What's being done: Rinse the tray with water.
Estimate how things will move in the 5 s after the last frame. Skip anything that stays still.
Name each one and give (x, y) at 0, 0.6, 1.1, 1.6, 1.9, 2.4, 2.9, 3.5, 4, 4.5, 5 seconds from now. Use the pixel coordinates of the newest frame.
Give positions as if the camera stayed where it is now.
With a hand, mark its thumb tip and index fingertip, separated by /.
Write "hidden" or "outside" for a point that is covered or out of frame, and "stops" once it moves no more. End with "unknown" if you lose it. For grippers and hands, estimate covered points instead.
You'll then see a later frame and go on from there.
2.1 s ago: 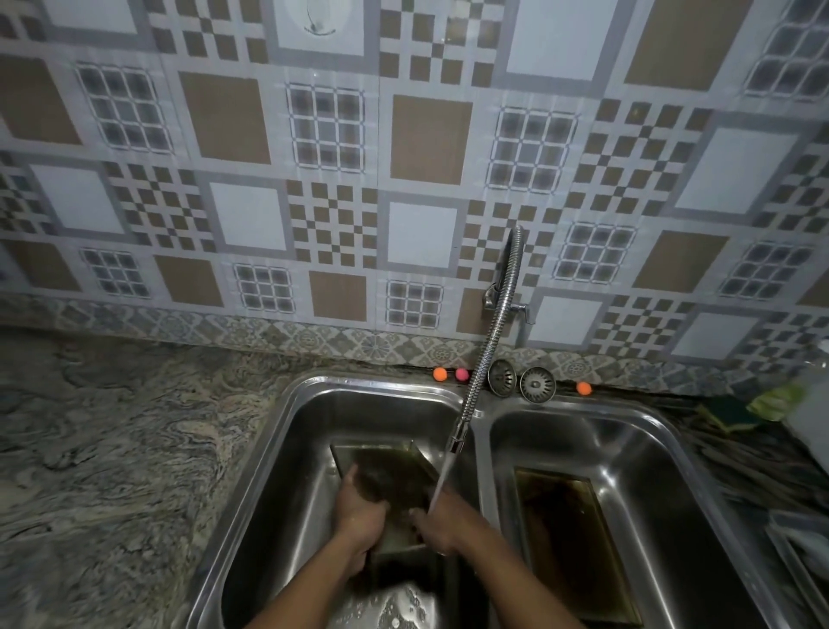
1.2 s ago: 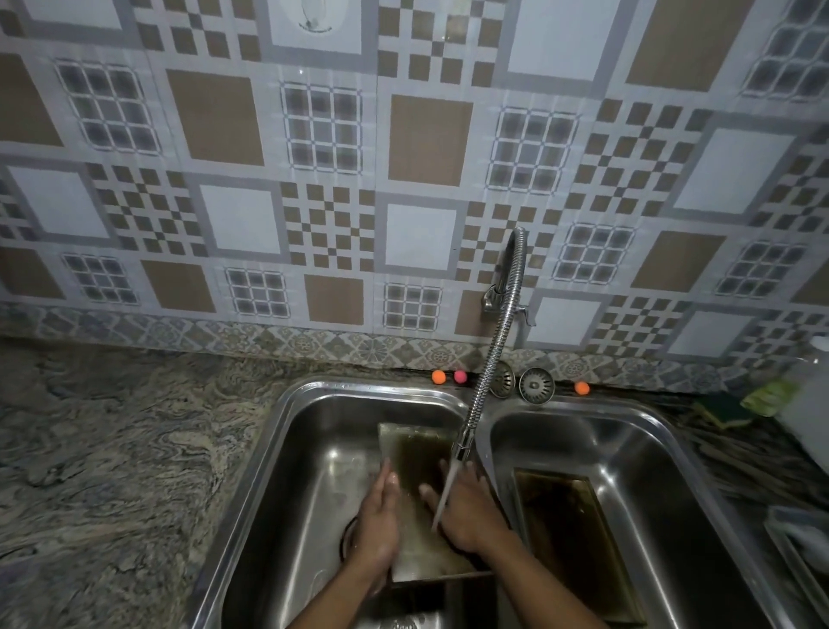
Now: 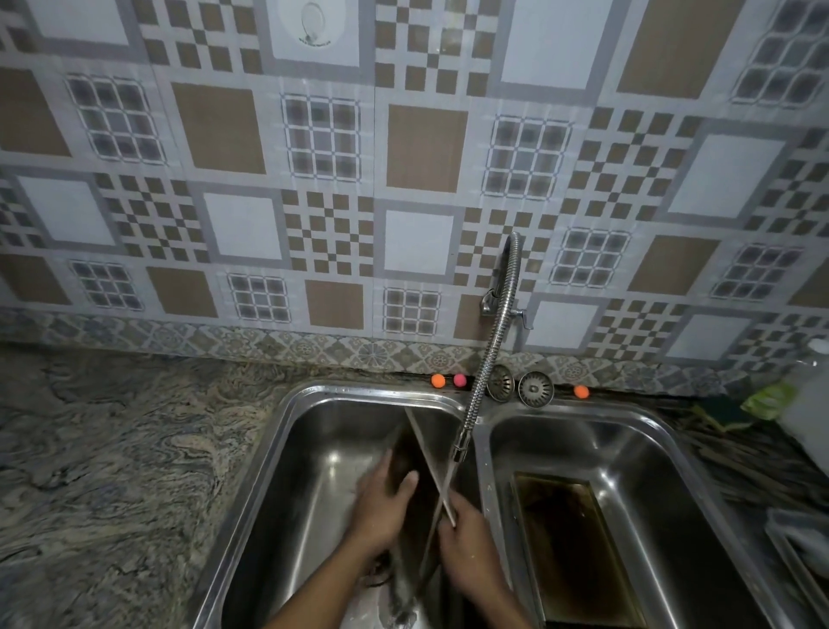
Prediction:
stained metal baking tray: (420, 499) (404, 509) (428, 524) (437, 541) (428, 530) (400, 480) (407, 472) (423, 493) (597, 473) (670, 468) (591, 533)
left hand: (424, 469)/(402, 445) (374, 514)/(359, 481) (421, 545)/(404, 513) (434, 558)/(416, 497) (418, 556)/(408, 491) (380, 485)/(369, 454) (422, 475)/(419, 453) (379, 523)/(385, 492) (516, 501)/(542, 471) (601, 512)/(612, 483) (548, 552)/(542, 508)
right hand: (436, 509)/(421, 494) (440, 506)/(448, 487) (455, 509)/(456, 489) (438, 473)/(461, 455) (419, 446)/(438, 427) (426, 496)/(437, 467) (418, 473)/(403, 476) (469, 484)/(471, 454) (627, 489)/(635, 476) (707, 479)/(709, 469) (625, 542)/(616, 538)

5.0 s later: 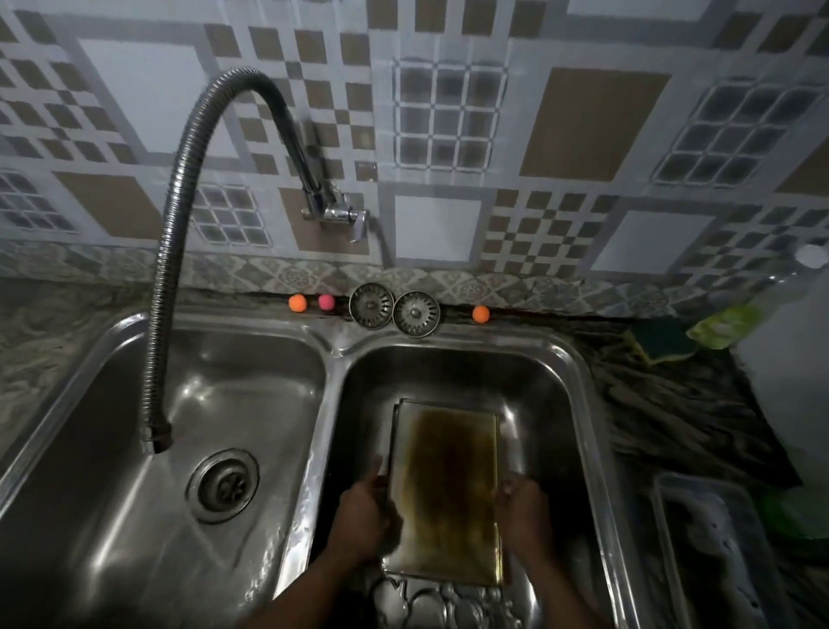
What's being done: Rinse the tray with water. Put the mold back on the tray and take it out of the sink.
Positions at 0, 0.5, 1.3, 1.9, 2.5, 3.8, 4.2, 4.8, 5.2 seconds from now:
bunch of metal cookie cutter molds: (443, 604) (443, 604) (443, 604) (443, 604) (443, 604) (443, 604) (443, 604) outside outside
flexible chrome faucet spout: (179, 208) (179, 208) (179, 208) (179, 208) (217, 240) (177, 217) (199, 282) stops
chrome faucet lever handle: (361, 231) (361, 231) (361, 231) (361, 231) (387, 251) (365, 210) stops
left hand: (388, 513)/(397, 462) (386, 514)/(391, 487) (394, 522)/(398, 488) (392, 506)/(390, 481) (272, 437)/(264, 401) (216, 362)/(198, 345) (407, 563)/(405, 531) outside/(419, 608) outside/(428, 622)
right hand: (498, 494)/(489, 489) (491, 497)/(491, 470) (501, 507)/(499, 477) (485, 477)/(489, 455) (390, 292)/(393, 269) (398, 336)/(401, 339) (466, 610)/(472, 600) (472, 618)/(476, 604) outside/(493, 618)

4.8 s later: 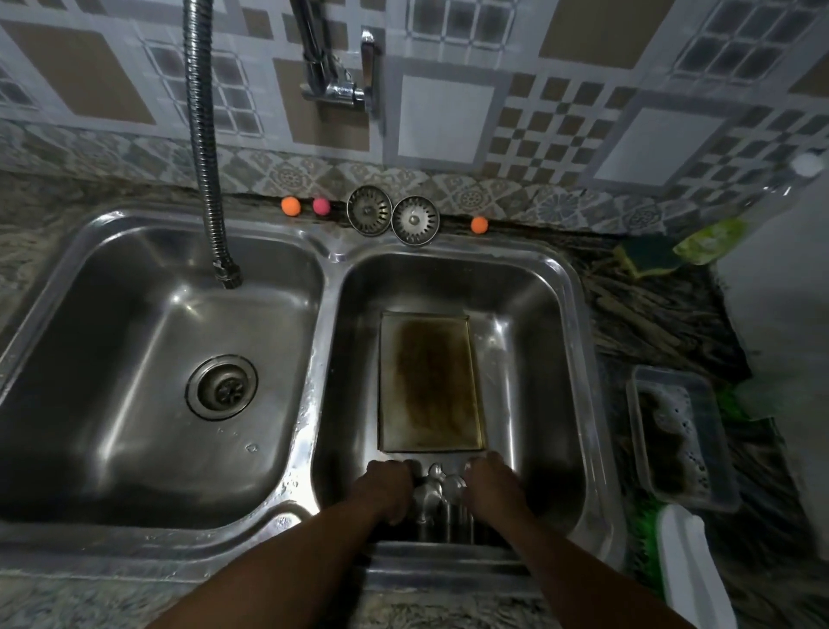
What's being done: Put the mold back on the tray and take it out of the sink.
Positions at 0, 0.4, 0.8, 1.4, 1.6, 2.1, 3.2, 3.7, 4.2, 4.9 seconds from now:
stained metal baking tray: (429, 383) (429, 383) (429, 383) (429, 383) (429, 383) (439, 372) (441, 357) (458, 292) (488, 238) outside
bunch of metal cookie cutter molds: (438, 495) (448, 496) (457, 402) (437, 374) (431, 383) (438, 375) (439, 362) (457, 303) (480, 267) (649, 59)
left hand: (405, 501)/(415, 478) (422, 496)/(423, 488) (433, 408)/(435, 400) (414, 382)/(413, 366) (381, 395)/(383, 381) (387, 391)/(392, 381) (436, 379)/(388, 352) (453, 326)/(386, 265) (474, 266)/(376, 204) outside
right hand: (462, 484)/(465, 474) (475, 495)/(479, 485) (485, 402)/(490, 402) (463, 350)/(466, 361) (476, 401)/(478, 394) (491, 408)/(486, 401) (431, 392)/(492, 341) (454, 344)/(493, 288) (470, 316)/(533, 241) (643, 147)/outside

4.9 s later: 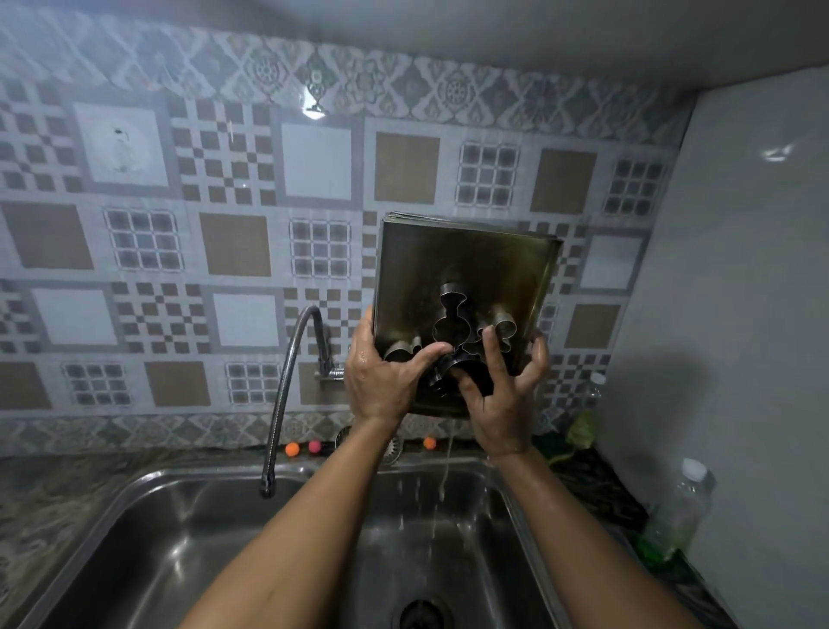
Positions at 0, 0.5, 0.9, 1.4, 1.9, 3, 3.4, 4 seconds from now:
stained metal baking tray: (461, 311) (462, 268) (459, 254) (462, 244) (455, 245) (421, 479) (365, 538) (100, 528)
dark stained metal baking tray: hidden hidden hidden hidden hidden hidden (364, 623) (63, 628)
bunch of metal cookie cutter molds: (452, 345) (451, 301) (447, 288) (450, 280) (444, 278) (423, 484) (366, 542) (110, 538)
left hand: (446, 338)/(379, 305) (446, 293)/(377, 261) (442, 278)/(373, 246) (442, 271)/(377, 239) (438, 271)/(374, 236) (416, 457)/(376, 467) (350, 527)/(322, 539) (77, 517)/(34, 527)
right hand: (456, 367)/(489, 322) (459, 323)/(485, 279) (454, 309)/(481, 264) (459, 301)/(488, 255) (453, 299)/(476, 256) (435, 478)/(447, 448) (384, 524)/(400, 495) (116, 524)/(159, 490)

